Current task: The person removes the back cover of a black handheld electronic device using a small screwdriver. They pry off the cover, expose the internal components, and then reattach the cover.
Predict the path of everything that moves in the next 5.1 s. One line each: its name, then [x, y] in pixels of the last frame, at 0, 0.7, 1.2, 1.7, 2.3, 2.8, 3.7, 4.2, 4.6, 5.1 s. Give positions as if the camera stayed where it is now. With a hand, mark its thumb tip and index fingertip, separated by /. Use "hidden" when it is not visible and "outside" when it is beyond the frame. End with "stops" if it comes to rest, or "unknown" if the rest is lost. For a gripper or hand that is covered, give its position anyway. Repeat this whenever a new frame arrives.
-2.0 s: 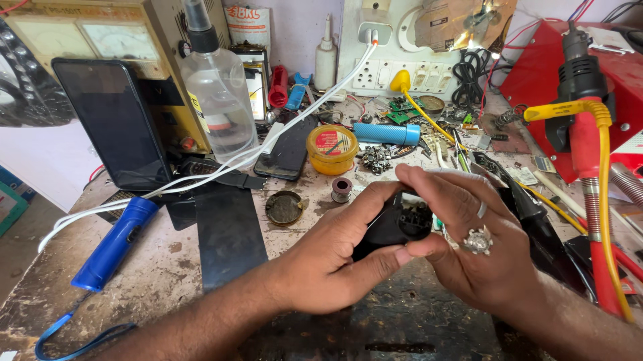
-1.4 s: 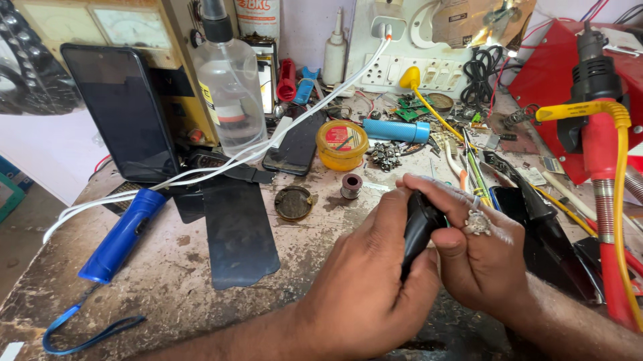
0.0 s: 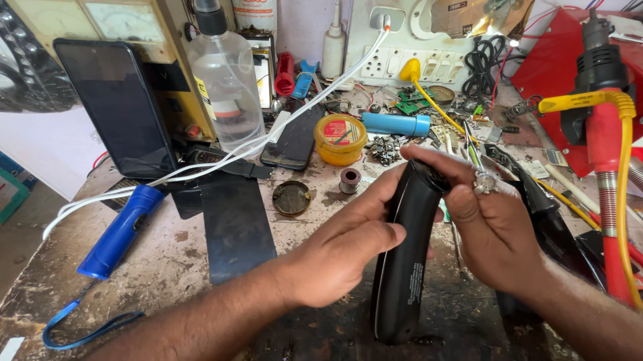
black hair trimmer body: [405, 251] [392, 241] [393, 193] [402, 185] [398, 201] [399, 199] [378, 178] [381, 174] [376, 175] [398, 198]
left hand: [401, 233]/[433, 172] [396, 235]/[414, 153] [399, 215]/[374, 110] [416, 227]/[400, 135] [408, 230]/[407, 163] [405, 229]/[407, 161] [380, 196]/[378, 164] [388, 206]/[369, 146] [387, 201]/[366, 161] [402, 232]/[399, 161]
right hand: [459, 195]/[415, 201] [426, 227]/[435, 174] [414, 240]/[420, 146] [403, 245]/[410, 157] [405, 249]/[395, 173] [407, 248]/[397, 174] [404, 258]/[389, 175] [417, 226]/[394, 184] [413, 224]/[393, 183] [406, 254]/[389, 201]

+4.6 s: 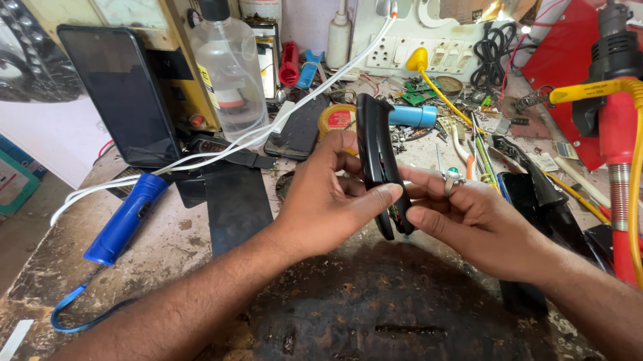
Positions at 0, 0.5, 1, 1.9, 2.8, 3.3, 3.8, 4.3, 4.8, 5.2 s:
black hair trimmer body: [381, 166] [403, 190] [410, 181] [409, 191] [406, 202] [400, 196] [381, 174] [372, 160] [377, 168] [385, 180]
left hand: [391, 193]/[370, 152] [405, 224]/[404, 152] [407, 226]/[400, 133] [382, 196]/[396, 129] [397, 198]/[393, 125] [400, 238]/[401, 159] [389, 214]/[381, 147] [375, 198]/[368, 134] [379, 205]/[372, 141] [387, 217]/[380, 157]
right hand: [418, 216]/[397, 175] [410, 246]/[394, 193] [402, 233]/[407, 146] [413, 235]/[417, 169] [409, 260]/[405, 210] [398, 252]/[416, 165] [458, 174]/[459, 150] [449, 211]/[469, 197] [447, 188]/[459, 186] [447, 171]/[460, 175]

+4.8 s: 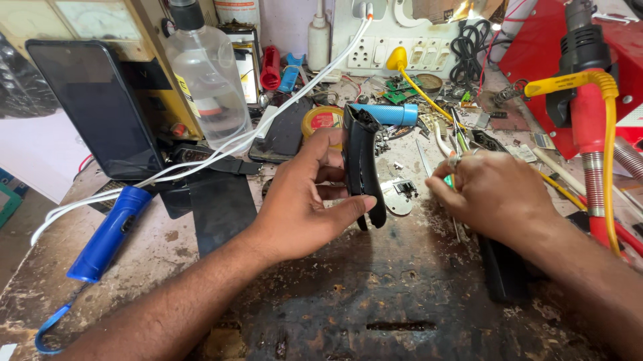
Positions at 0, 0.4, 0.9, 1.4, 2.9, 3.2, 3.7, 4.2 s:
black hair trimmer body: [363, 167] [372, 179] [376, 187] [375, 184] [380, 184] [378, 183] [377, 178] [378, 174]
thin flat metal pry tool: [423, 160] [423, 160] [441, 134] hidden hidden [494, 199] [465, 248] [417, 244]
left hand: [367, 204]/[356, 142] [375, 215]/[366, 156] [379, 226]/[374, 162] [378, 228]/[377, 161] [386, 226]/[375, 163] [392, 226]/[369, 169] [392, 222]/[366, 155] [393, 219]/[370, 151]
right hand: [433, 183]/[445, 181] [433, 166]/[446, 170] [448, 117]/[446, 125] [493, 127]/[490, 75] [438, 186]/[461, 159] [434, 199]/[439, 176] [412, 221]/[426, 204] [406, 224]/[410, 214]

